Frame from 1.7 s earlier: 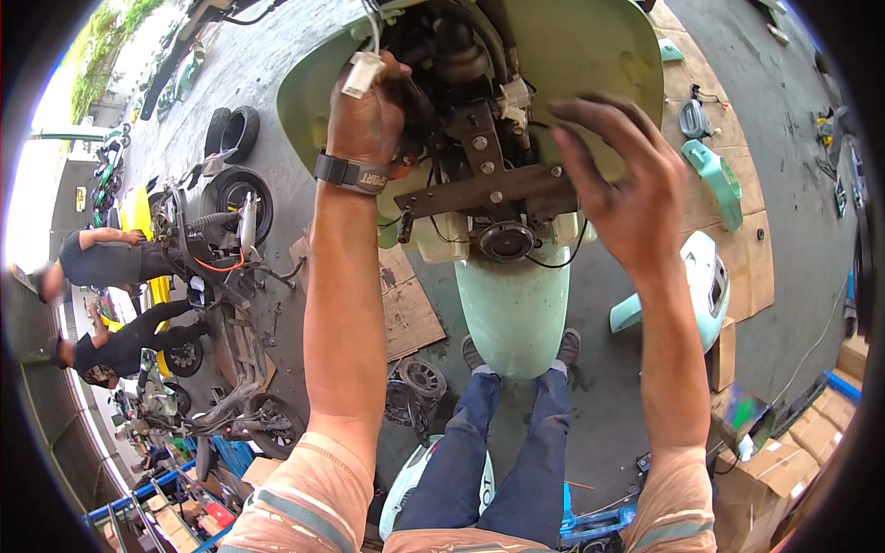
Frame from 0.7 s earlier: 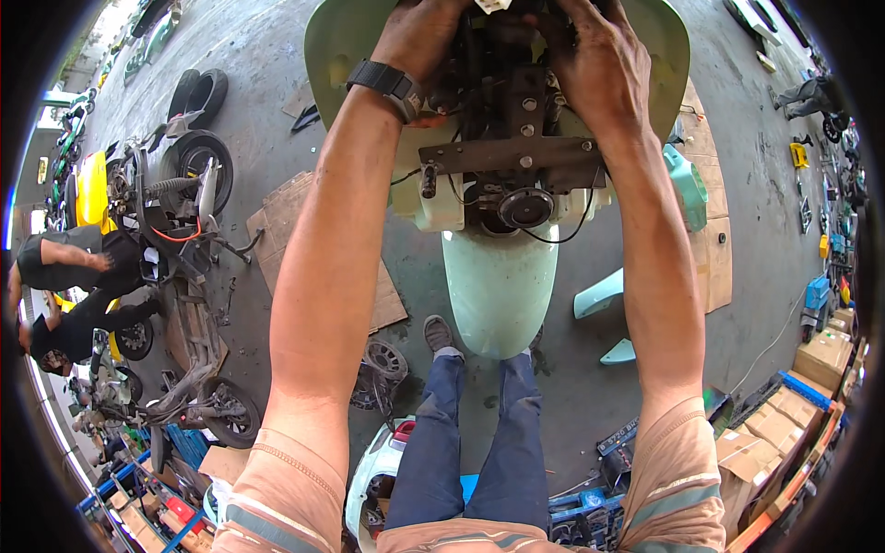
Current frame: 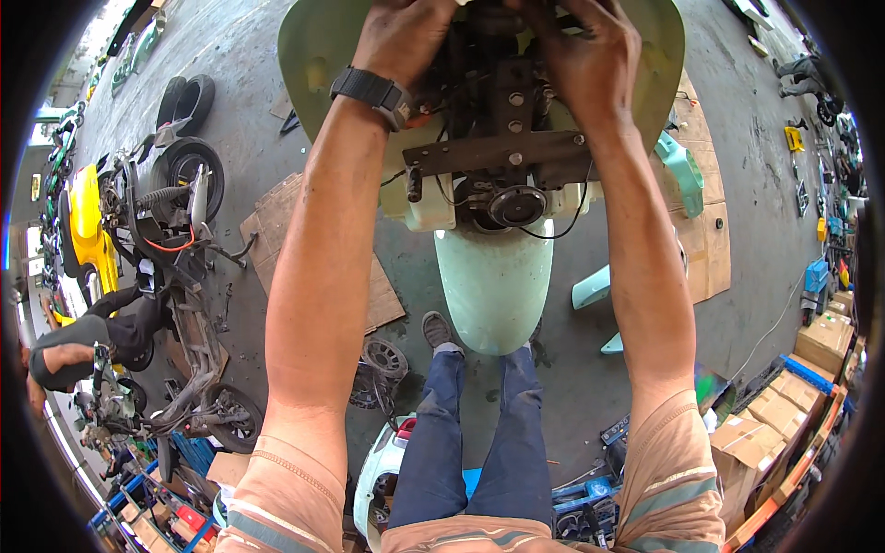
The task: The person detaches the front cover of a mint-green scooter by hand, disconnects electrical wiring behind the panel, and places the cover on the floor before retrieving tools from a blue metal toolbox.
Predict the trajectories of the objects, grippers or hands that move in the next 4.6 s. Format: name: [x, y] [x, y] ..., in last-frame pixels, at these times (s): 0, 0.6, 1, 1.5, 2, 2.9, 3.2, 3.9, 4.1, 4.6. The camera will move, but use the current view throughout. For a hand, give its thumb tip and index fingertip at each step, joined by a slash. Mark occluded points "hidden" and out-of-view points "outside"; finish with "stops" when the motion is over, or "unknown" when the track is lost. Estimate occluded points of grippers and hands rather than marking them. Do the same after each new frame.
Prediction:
left hand: outside outside outside [417, 16]/[420, 5] [441, 14]/[443, 4] outside/[461, 4] [435, 4]/[435, 12] outside outside outside
right hand: outside [519, 2]/outside [521, 8]/outside outside outside [515, 6]/outside [517, 11]/outside [518, 1]/outside [516, 14]/outside [503, 1]/outside

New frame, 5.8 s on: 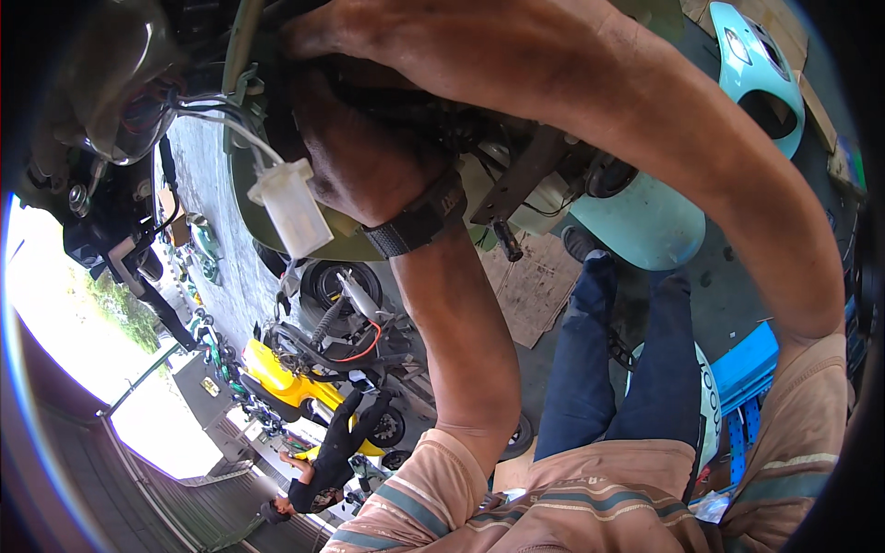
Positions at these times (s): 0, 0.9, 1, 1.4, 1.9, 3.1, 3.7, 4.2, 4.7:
left hand: [305, 65]/[339, 44] [343, 62]/[330, 61] [352, 80]/[330, 79] [354, 63]/[333, 57] [305, 84]/[330, 33] [353, 73]/[315, 83] [335, 111]/[337, 91] [303, 65]/[342, 27] [323, 97]/[341, 64]
right hand: [349, 38]/[366, 16] [347, 50]/[369, 36] [353, 54]/[365, 35] [361, 49]/[381, 37] [357, 54]/[357, 37] [371, 24]/outside [363, 31]/outside [357, 41]/outside [370, 53]/outside

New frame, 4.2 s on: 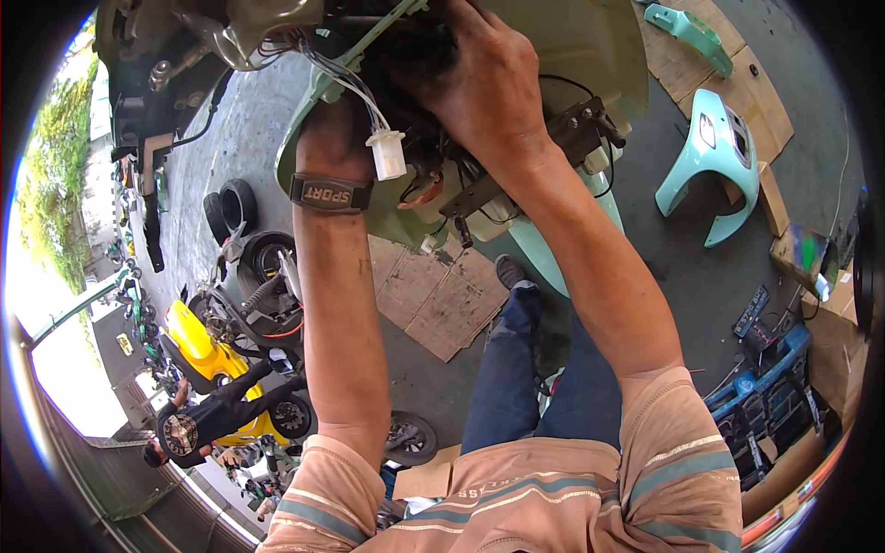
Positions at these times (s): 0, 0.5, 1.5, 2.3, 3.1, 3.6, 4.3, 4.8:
left hand: [359, 57]/[394, 39] [355, 86]/[374, 63] [376, 68]/[370, 52] [375, 62]/[382, 40] [386, 80]/[387, 65] [380, 49]/[377, 34] [382, 50]/[371, 34] [348, 68]/[364, 49]
right hand: [412, 60]/[432, 2] [413, 70]/[434, 18] [434, 51]/[441, 9] [423, 55]/[443, 3] [463, 57]/outside [439, 44]/outside [409, 42]/[401, 3] [418, 50]/[442, 2]

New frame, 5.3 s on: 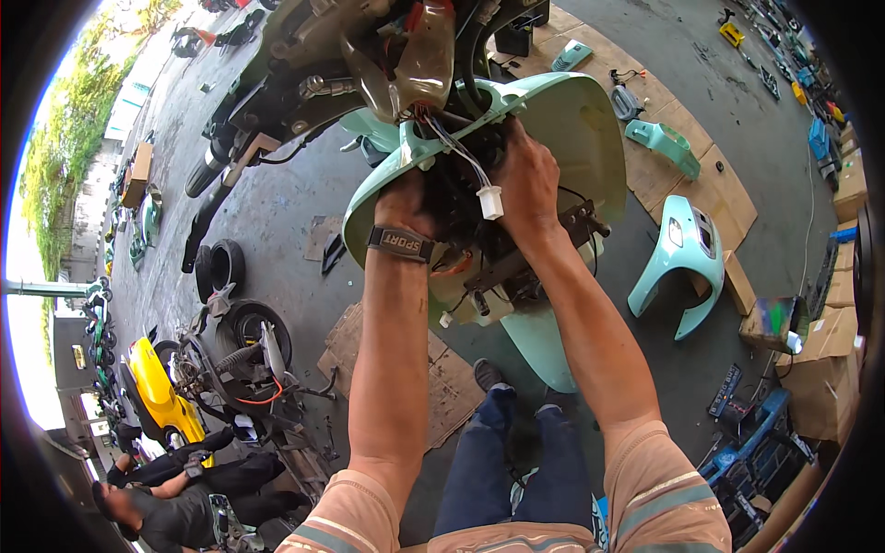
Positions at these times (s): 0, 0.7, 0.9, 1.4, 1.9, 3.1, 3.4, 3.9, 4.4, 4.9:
left hand: [424, 132]/[449, 135] [419, 147]/[430, 141] [438, 163]/[442, 149] [414, 137]/[448, 123] [414, 142]/[417, 147] [450, 168]/[441, 157] [459, 145]/[444, 140] [456, 151]/[449, 143] [461, 164]/[457, 155] [476, 138]/[469, 137]
right hand: [468, 153]/[496, 113] [493, 166]/[491, 151] [477, 164]/[481, 164] [467, 159]/[472, 158] [465, 162]/[470, 156] [464, 168]/[467, 149] [464, 170]/[473, 148] [482, 160]/[486, 135] [483, 157]/[490, 126] [489, 143]/[499, 134]

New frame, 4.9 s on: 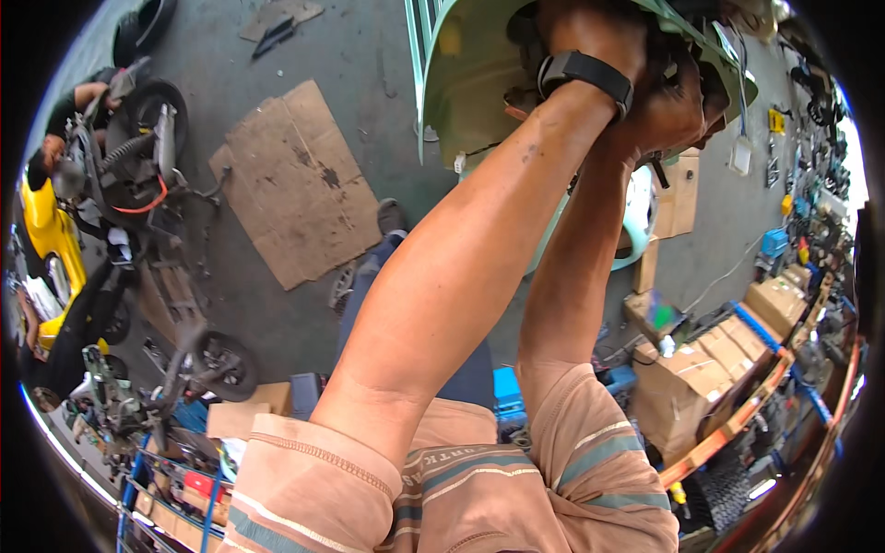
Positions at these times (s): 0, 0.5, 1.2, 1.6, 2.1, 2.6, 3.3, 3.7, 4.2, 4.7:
left hand: [626, 19]/[612, 9] [644, 30]/[625, 29] [555, 126]/[519, 92] [419, 351]/[410, 345] [419, 334]/[415, 328] [444, 370]/[437, 369] unknown
right hand: [661, 46]/[673, 49] [674, 47]/[692, 51] [601, 263]/[609, 252] [557, 385]/[559, 381] [529, 365]/[522, 363] [590, 372]/[587, 371] [708, 227]/[705, 222] [730, 152]/[724, 151] [669, 19]/[667, 26] outside

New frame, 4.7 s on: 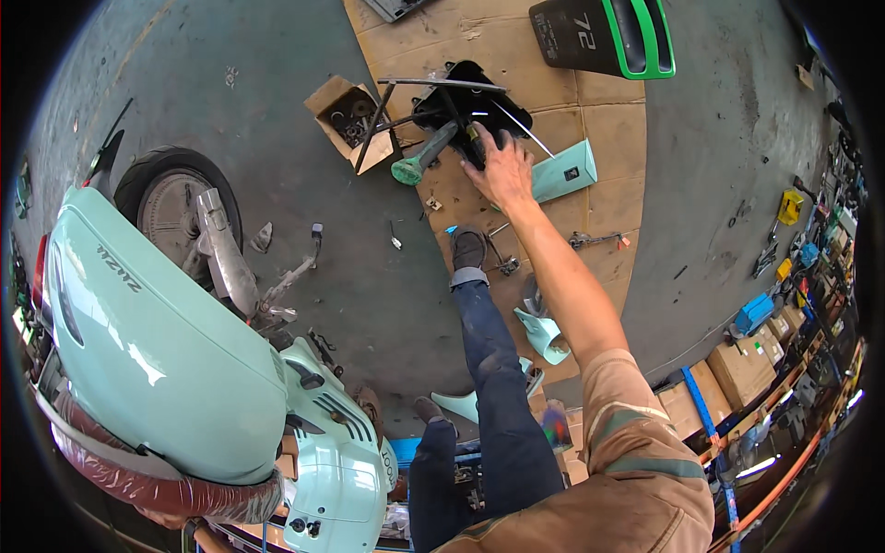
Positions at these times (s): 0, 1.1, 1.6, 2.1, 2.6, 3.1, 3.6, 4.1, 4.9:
hammer with green and black handle: [427, 151] [521, 159] [529, 154] [538, 141] [416, 131] [408, 131] hidden hidden hidden
metal T-handle socket wrench: [440, 86] [553, 104] [571, 112] [571, 101] [462, 105] hidden hidden hidden hidden
left hand: [135, 483]/[124, 479] [145, 489]/[134, 484] [154, 484]/[143, 479] [156, 475]/[145, 469] [145, 447]/[134, 441] [163, 470]/[150, 463] [498, 528]/[488, 521] [570, 475]/[573, 467] [464, 446]/[461, 437]
right hand: [469, 165]/[478, 125] [494, 156]/[500, 137] [508, 156]/[514, 137] [508, 143]/[516, 126] [451, 167]/[461, 135] [508, 354]/[512, 339] [619, 333]/[601, 314] [412, 482]/[409, 474] [361, 495]/[358, 490]

